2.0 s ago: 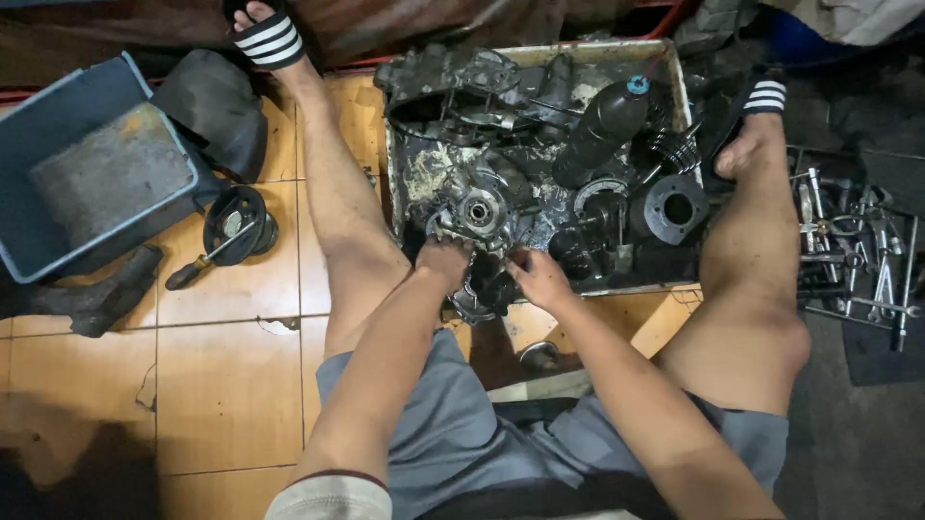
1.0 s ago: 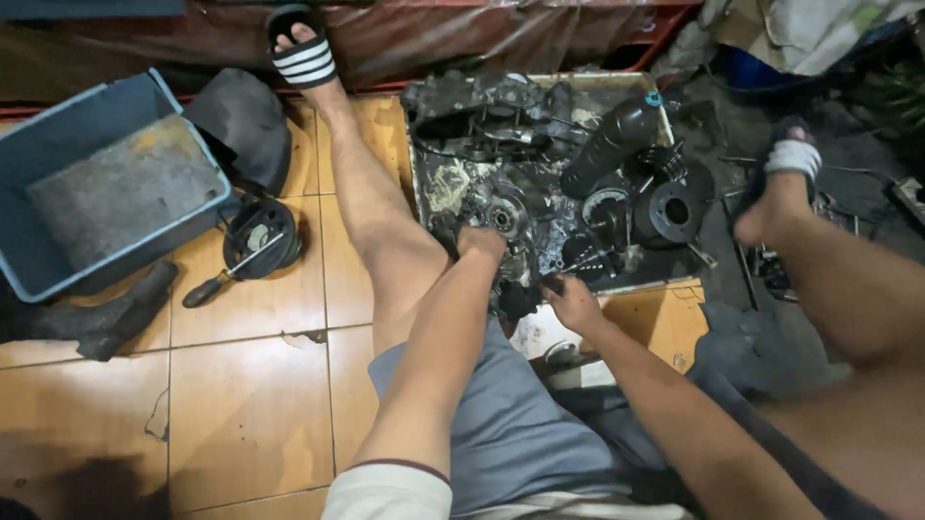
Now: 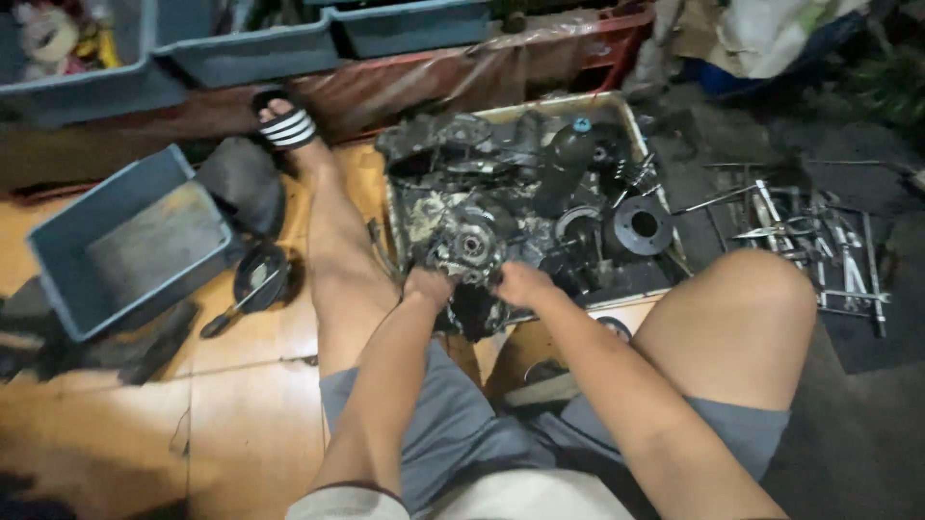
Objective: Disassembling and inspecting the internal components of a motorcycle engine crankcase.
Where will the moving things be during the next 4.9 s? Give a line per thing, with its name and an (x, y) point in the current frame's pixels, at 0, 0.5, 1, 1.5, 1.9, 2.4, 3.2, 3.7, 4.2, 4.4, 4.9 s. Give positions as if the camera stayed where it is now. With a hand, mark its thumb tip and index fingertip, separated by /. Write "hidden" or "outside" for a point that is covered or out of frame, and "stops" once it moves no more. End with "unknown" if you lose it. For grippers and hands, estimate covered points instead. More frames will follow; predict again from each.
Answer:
greasy metal crankcase half with bearing: (471, 263) (482, 263) (479, 251) (477, 250) (470, 242) (473, 244) stops
left hand: (437, 293)/(437, 290) (473, 302)/(464, 292) (470, 288)/(439, 268) (466, 284)/(458, 285) (457, 292)/(435, 256) (448, 282)/(438, 284) (461, 284)/(449, 287) (463, 284)/(449, 281) stops
right hand: (496, 287)/(501, 285) (507, 273)/(508, 277) (509, 273)/(518, 269) (506, 281)/(511, 274) (500, 270)/(501, 264) (502, 263)/(510, 266) (501, 268)/(511, 269) (514, 278)/(522, 280) (507, 283)/(506, 284) (505, 287)/(502, 286) (499, 281)/(495, 283)

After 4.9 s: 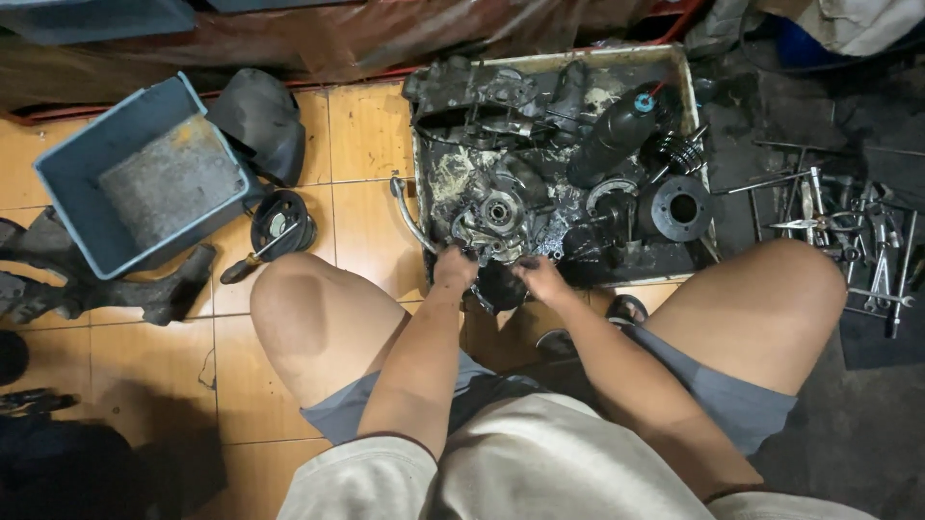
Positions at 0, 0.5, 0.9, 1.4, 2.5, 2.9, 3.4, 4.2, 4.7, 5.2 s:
right hand: (519, 270)/(513, 271) (527, 261)/(536, 263) (525, 265)/(533, 263) (525, 257)/(537, 256) (524, 259)/(538, 263) (513, 266)/(524, 270) (528, 261)/(541, 266) (522, 266)/(523, 263) stops

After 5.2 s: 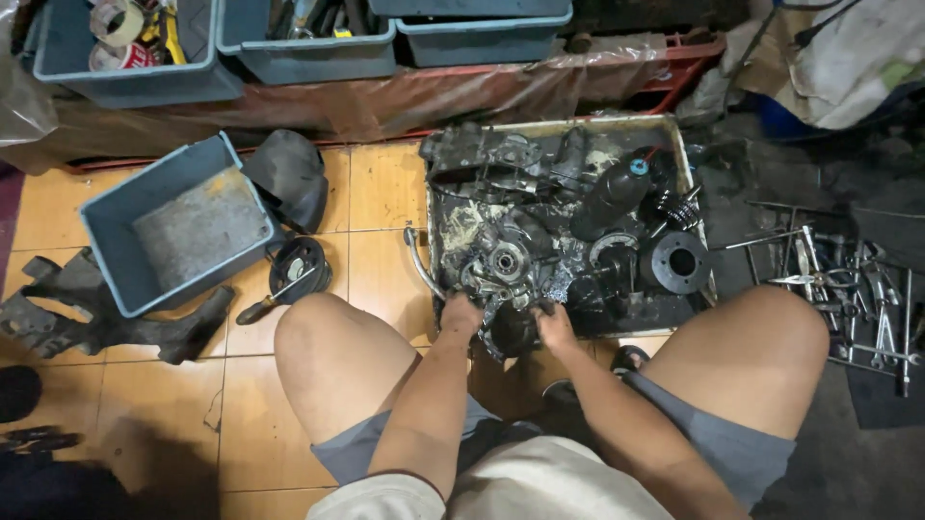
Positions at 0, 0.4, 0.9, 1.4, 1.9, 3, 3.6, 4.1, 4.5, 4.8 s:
left hand: (479, 309)/(465, 303) (482, 308)/(467, 301) (478, 311)/(467, 306) (483, 304)/(465, 302) (477, 310)/(467, 306) (476, 314)/(467, 311) (488, 315)/(486, 321) (474, 314)/(464, 310) stops
right hand: (534, 311)/(531, 310) (540, 309)/(545, 309) (532, 311)/(543, 315) (534, 311)/(537, 314) (526, 314)/(523, 317) (535, 326)/(542, 327) (525, 337)/(534, 334) (529, 309)/(535, 312) (547, 305)/(549, 306) (540, 296)/(543, 297)

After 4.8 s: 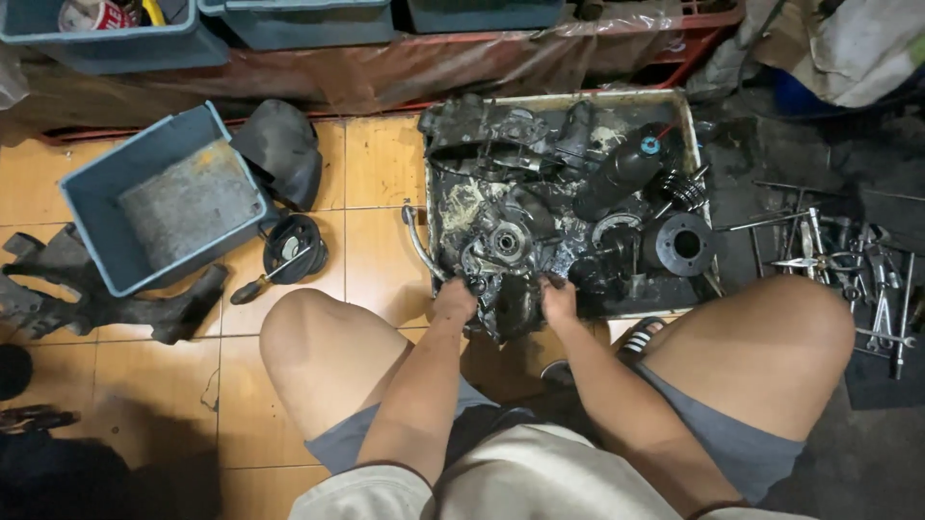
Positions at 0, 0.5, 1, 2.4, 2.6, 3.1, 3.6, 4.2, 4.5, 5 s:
right hand: (540, 278)/(543, 278) (509, 289)/(514, 283) (510, 281)/(516, 282) (514, 280)/(517, 282) (527, 288)/(534, 289) (554, 278)/(556, 278) (548, 276)/(550, 276) (532, 287)/(541, 291) (530, 286)/(539, 289) (537, 286)/(546, 287)

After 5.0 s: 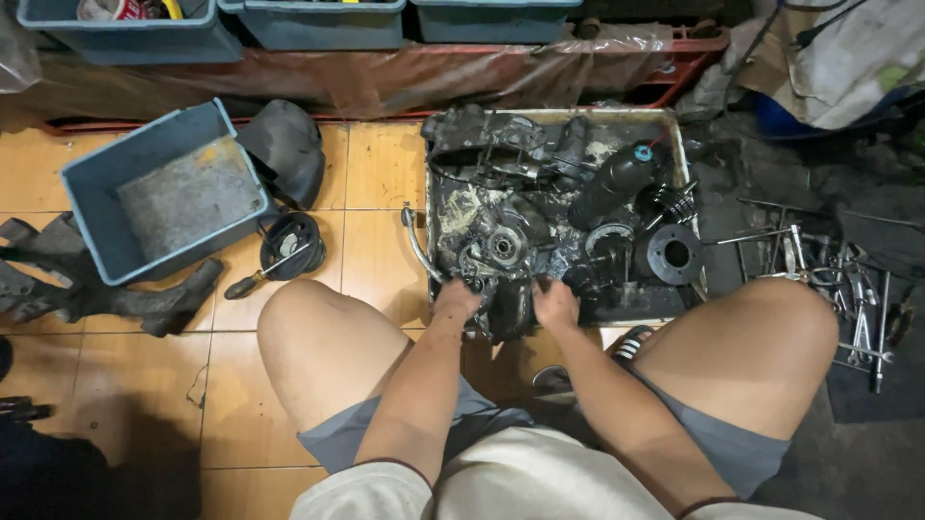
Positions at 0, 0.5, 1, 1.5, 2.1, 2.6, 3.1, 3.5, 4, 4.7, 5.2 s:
right hand: (534, 284)/(542, 286) (527, 281)/(532, 284) (522, 291)/(532, 294) (530, 294)/(541, 293) (521, 291)/(527, 292) (529, 287)/(535, 290) (527, 291)/(535, 296) (530, 289)/(536, 295) (512, 298)/(517, 302) (525, 294)/(531, 297) (524, 292)/(534, 295)

